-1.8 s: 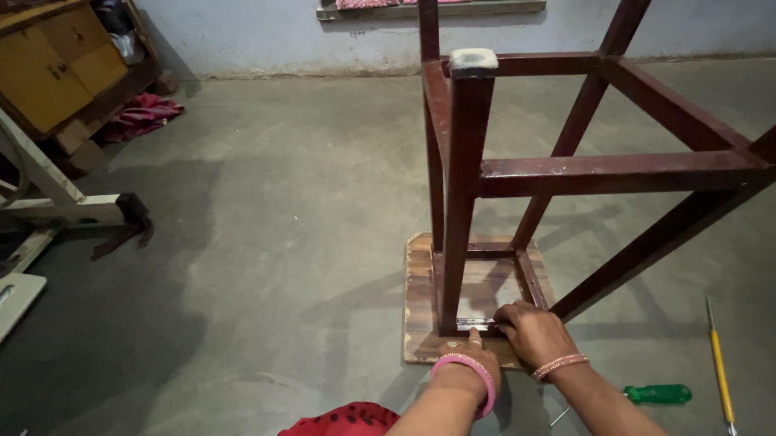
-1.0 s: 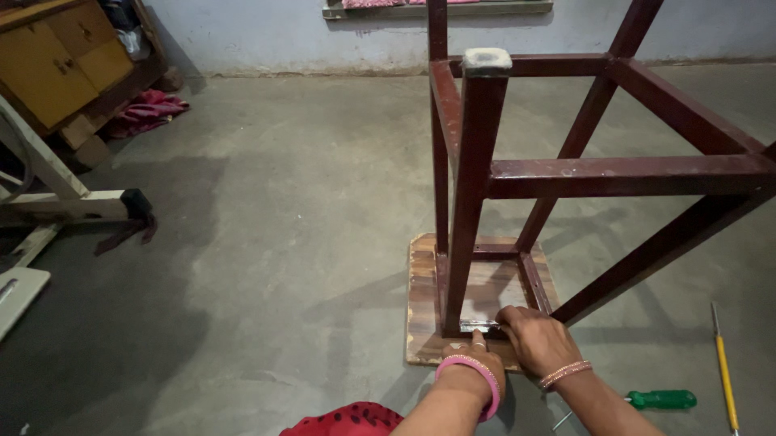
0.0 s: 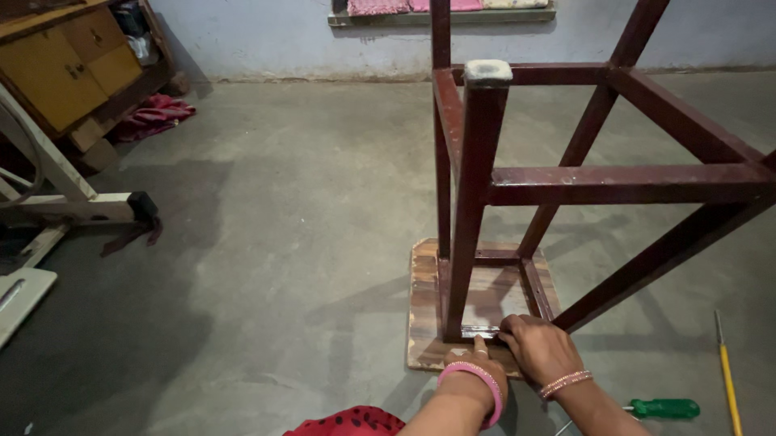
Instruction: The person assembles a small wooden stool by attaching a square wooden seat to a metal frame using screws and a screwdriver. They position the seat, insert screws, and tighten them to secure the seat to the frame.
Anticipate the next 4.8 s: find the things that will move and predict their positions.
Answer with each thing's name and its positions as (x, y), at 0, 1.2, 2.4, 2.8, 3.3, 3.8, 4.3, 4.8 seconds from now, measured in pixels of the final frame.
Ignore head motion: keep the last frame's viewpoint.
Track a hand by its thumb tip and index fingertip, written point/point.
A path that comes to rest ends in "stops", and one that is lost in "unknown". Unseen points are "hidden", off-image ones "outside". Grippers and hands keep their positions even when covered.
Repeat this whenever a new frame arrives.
left hand: (493, 389)/(489, 368) (487, 407)/(488, 376) (494, 387)/(487, 368) stops

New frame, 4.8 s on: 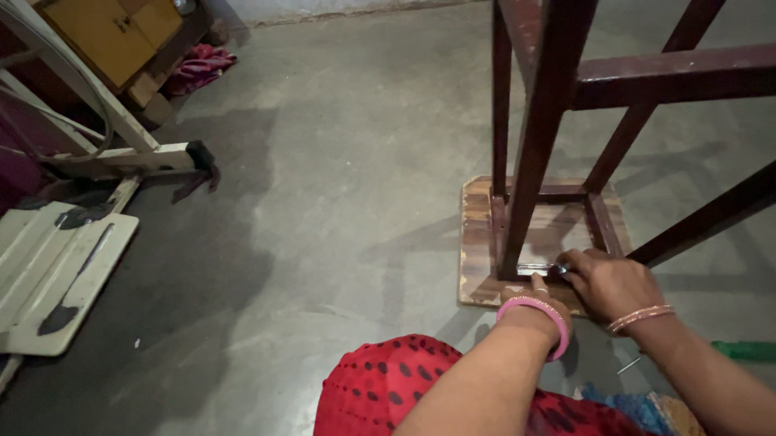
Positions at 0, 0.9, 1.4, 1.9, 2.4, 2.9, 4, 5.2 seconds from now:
maroon metal stool frame: (626, 94) (626, 94) (626, 94) (626, 94) (626, 94) (626, 94) (626, 94) (658, 86)
left hand: (552, 333)/(554, 310) (556, 327)/(550, 308) (554, 339)/(550, 315) (553, 334)/(547, 310) (553, 337)/(551, 313) (550, 340)/(549, 310) (555, 337)/(552, 309) (523, 262)/(500, 244)
right hand: (566, 274)/(568, 262) (582, 285)/(575, 269) (593, 286)/(582, 281) (588, 286)/(577, 268) (564, 278)/(563, 272) (561, 283)/(570, 269) (561, 273)/(559, 271) (563, 284)/(568, 268)

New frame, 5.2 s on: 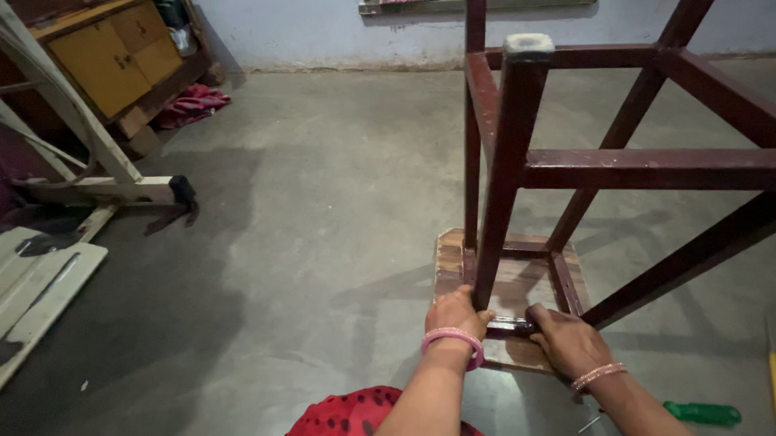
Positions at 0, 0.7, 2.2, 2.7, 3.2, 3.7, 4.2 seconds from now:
maroon metal stool frame: (594, 170) (567, 132) (563, 140) (574, 152) stops
left hand: (494, 313)/(472, 294) (484, 253)/(461, 264) (493, 258)/(462, 268) (495, 278)/(471, 287) (493, 281)/(470, 282) (505, 290)/(469, 303) (492, 281)/(466, 283)
right hand: (532, 335)/(536, 319) (518, 310)/(522, 303) (524, 315)/(523, 307) (531, 326)/(524, 318) (531, 330)/(522, 318) (537, 332)/(531, 318) (529, 333)/(523, 321)

